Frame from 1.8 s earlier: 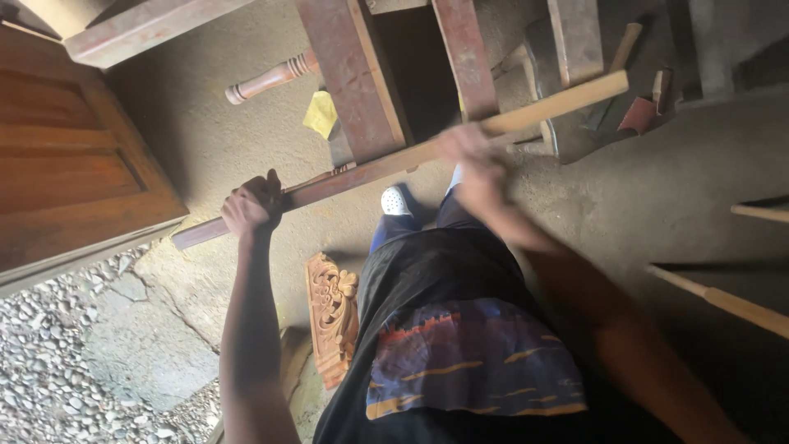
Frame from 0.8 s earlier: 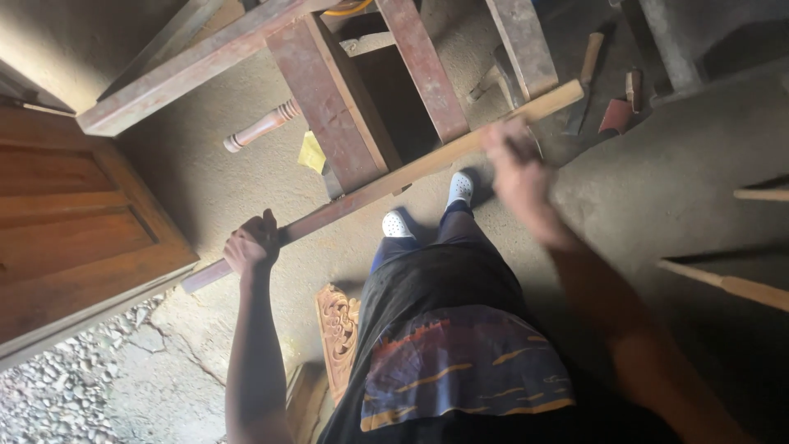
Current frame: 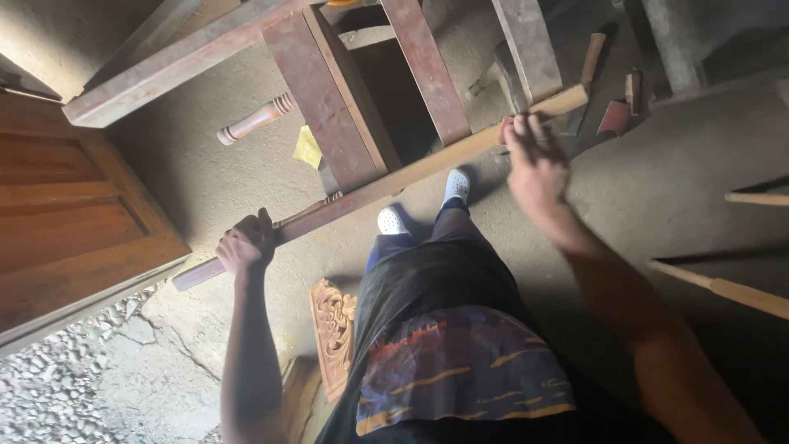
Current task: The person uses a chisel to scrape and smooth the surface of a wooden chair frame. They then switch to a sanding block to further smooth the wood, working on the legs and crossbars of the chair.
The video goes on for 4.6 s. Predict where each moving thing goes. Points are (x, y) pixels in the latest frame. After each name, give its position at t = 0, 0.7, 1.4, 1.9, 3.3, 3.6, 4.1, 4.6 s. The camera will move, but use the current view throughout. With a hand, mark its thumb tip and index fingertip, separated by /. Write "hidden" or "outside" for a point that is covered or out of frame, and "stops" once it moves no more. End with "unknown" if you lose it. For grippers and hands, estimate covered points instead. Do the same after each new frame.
reddish-brown sanding block: (515, 128) (488, 133) (416, 173) (383, 188) (505, 110) (406, 169) (400, 194) (351, 221)
left hand: (260, 207)/(261, 238) (254, 214)/(258, 236) (251, 217)/(256, 238) (248, 218)/(252, 239) (365, 213)/(353, 188) (320, 231)/(296, 225) (330, 254)/(328, 246) (328, 266)/(297, 242)
right hand: (544, 112)/(541, 98) (472, 146)/(462, 142) (426, 184)/(414, 178) (395, 194)/(391, 191) (495, 127)/(499, 107) (415, 176)/(428, 149) (409, 194)/(419, 171) (362, 225)/(370, 204)

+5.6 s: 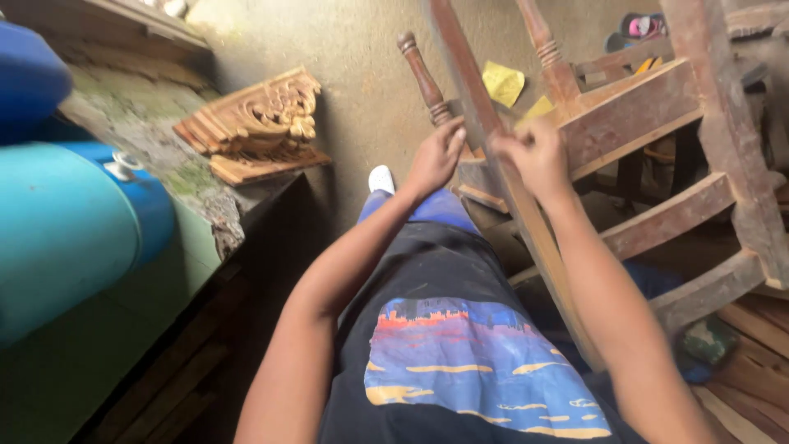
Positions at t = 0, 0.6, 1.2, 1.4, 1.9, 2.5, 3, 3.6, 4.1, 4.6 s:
reddish-brown sanding block: (508, 144) (554, 220) (534, 189) (511, 135) (525, 171) (541, 209) (512, 170) (487, 110) (493, 134) (516, 168)
left hand: (461, 137)/(464, 119) (482, 163)/(487, 138) (483, 167)/(496, 148) (487, 170)/(499, 151) (486, 168)/(495, 150) (480, 134)/(492, 141) (477, 136)/(489, 140) (477, 141)/(490, 149) (482, 150)/(493, 147) (484, 153)/(493, 146)
right hand: (498, 161)/(526, 161) (527, 203)/(551, 203) (512, 173)/(532, 173) (504, 147)/(527, 147) (512, 163)/(533, 164) (515, 185)/(539, 186) (493, 152)/(520, 151) (479, 127)/(506, 124) (482, 138)/(513, 135) (497, 158)/(524, 156)

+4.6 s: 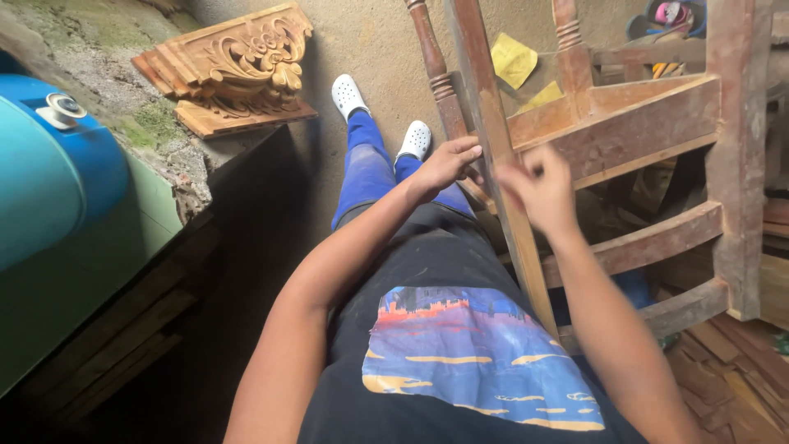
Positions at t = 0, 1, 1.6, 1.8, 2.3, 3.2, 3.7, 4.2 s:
reddish-brown sanding block: (513, 176) (532, 205) (510, 126) (518, 154) (519, 181) (515, 42) (521, 124) (528, 195)
left hand: (481, 148)/(492, 140) (486, 151)/(495, 138) (490, 154)/(500, 141) (491, 155)/(502, 145) (487, 153)/(496, 138) (479, 170)/(495, 144) (491, 169)/(501, 141) (491, 167)/(501, 140)
right hand: (495, 162)/(524, 164) (511, 178)/(538, 184) (496, 121)/(526, 129) (508, 142)/(537, 154) (497, 158)/(524, 169) (494, 52)/(524, 61) (505, 140)/(536, 149) (513, 196)/(541, 207)

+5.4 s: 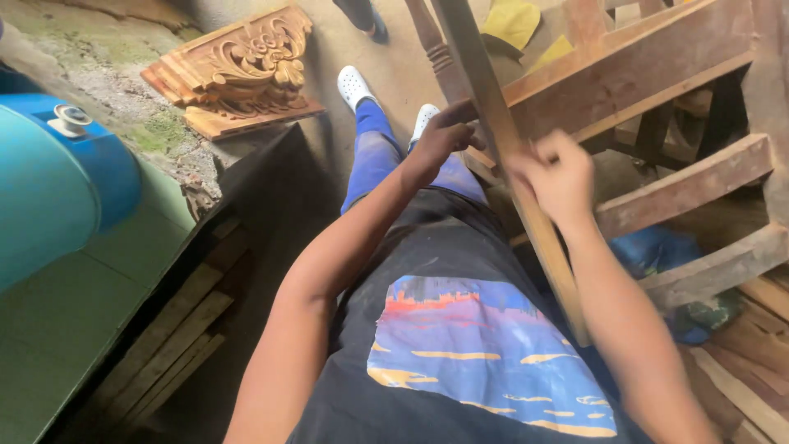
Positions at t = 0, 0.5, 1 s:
reddish-brown sanding block: (523, 170) (517, 130) (516, 101)
right hand: (509, 157)/(535, 161) (501, 132)/(532, 136) (506, 114)/(536, 119)

